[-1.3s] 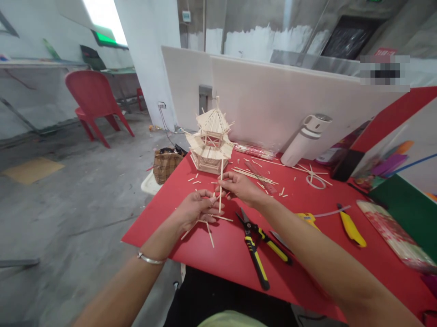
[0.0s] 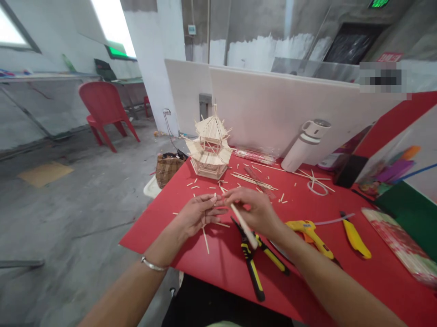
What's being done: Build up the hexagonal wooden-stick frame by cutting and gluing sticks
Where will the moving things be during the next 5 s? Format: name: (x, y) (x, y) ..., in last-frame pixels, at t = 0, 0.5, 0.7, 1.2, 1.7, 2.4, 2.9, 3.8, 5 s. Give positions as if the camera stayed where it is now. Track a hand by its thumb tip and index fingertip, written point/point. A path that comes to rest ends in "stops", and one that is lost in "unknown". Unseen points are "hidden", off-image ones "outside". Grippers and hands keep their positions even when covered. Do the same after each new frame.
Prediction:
long wooden stick: (242, 223) (220, 240) (221, 241) (221, 240) (221, 240) (220, 240) (220, 231) (206, 206) (206, 207)
left hand: (218, 200)/(219, 199) (219, 199)/(220, 199) (220, 200)/(221, 198) (220, 200)/(221, 199) (219, 200)/(221, 198) (220, 199)/(219, 199) (211, 195)/(209, 195) (191, 207)/(196, 205) (187, 207)/(184, 213)
right hand: (231, 202)/(227, 204) (220, 229)/(213, 229) (221, 231)/(216, 232) (222, 231)/(217, 233) (221, 231)/(216, 232) (224, 231)/(215, 231) (213, 212)/(214, 212) (216, 207)/(216, 211) (214, 206)/(212, 208)

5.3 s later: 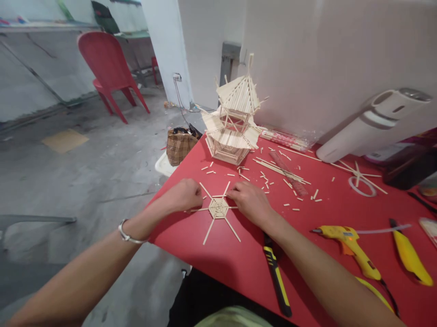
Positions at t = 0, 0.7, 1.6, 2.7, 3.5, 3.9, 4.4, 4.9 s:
left hand: (198, 203)/(194, 209) (212, 204)/(204, 208) (209, 207)/(203, 211) (206, 205)/(203, 209) (212, 205)/(206, 211) stops

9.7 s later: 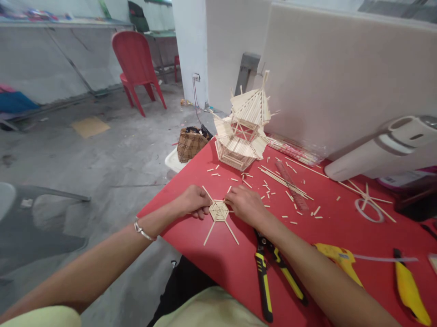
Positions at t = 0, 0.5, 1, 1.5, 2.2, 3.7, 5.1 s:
left hand: (211, 204)/(210, 207) (213, 205)/(210, 207) (213, 206)/(210, 207) (213, 206)/(209, 208) (212, 206)/(210, 207) (211, 205)/(209, 207) (217, 197)/(221, 201)

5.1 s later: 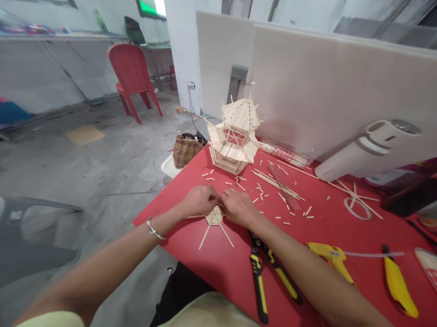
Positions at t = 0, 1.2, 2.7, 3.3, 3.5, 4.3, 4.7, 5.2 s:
long wooden stick: (218, 200) (262, 188) (272, 187) (273, 196) (277, 196) (278, 197) (276, 206) (264, 207)
black and yellow snips: (264, 260) (259, 252) (234, 220) (233, 226) (235, 229) (242, 239) (246, 245) (248, 245)
left hand: (212, 201)/(216, 205) (230, 199)/(226, 201) (230, 199)/(225, 205) (226, 203)/(224, 210) (230, 205)/(228, 210) (240, 211)/(224, 220) (235, 211)/(226, 218) (238, 212)/(232, 217)
right hand: (225, 205)/(223, 204) (259, 281)/(271, 254) (234, 256)/(243, 211) (232, 263)/(237, 216) unknown

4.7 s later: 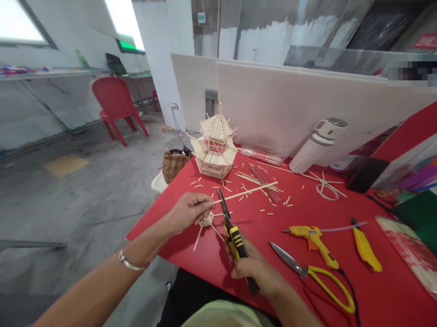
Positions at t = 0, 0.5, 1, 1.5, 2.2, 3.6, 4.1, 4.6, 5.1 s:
long wooden stick: (244, 193) (236, 195) (256, 190) (256, 190) (245, 189) (220, 204) (222, 207) stops
black and yellow snips: (232, 234) (232, 233) (244, 229) (243, 233) (237, 235) (249, 269) stops
left hand: (217, 204)/(211, 213) (219, 205)/(216, 211) (215, 201)/(215, 204) (213, 199)/(213, 202) (227, 205)/(225, 205) (200, 197)/(200, 199) (198, 197)/(194, 201) (190, 199)/(188, 203) (198, 186)/(199, 187)
right hand: (237, 274)/(223, 235) (241, 277)/(223, 245) (243, 253)/(240, 222) (242, 259)/(236, 232) (237, 259)/(233, 229) (231, 214)/(234, 220) (233, 217)/(235, 222) stops

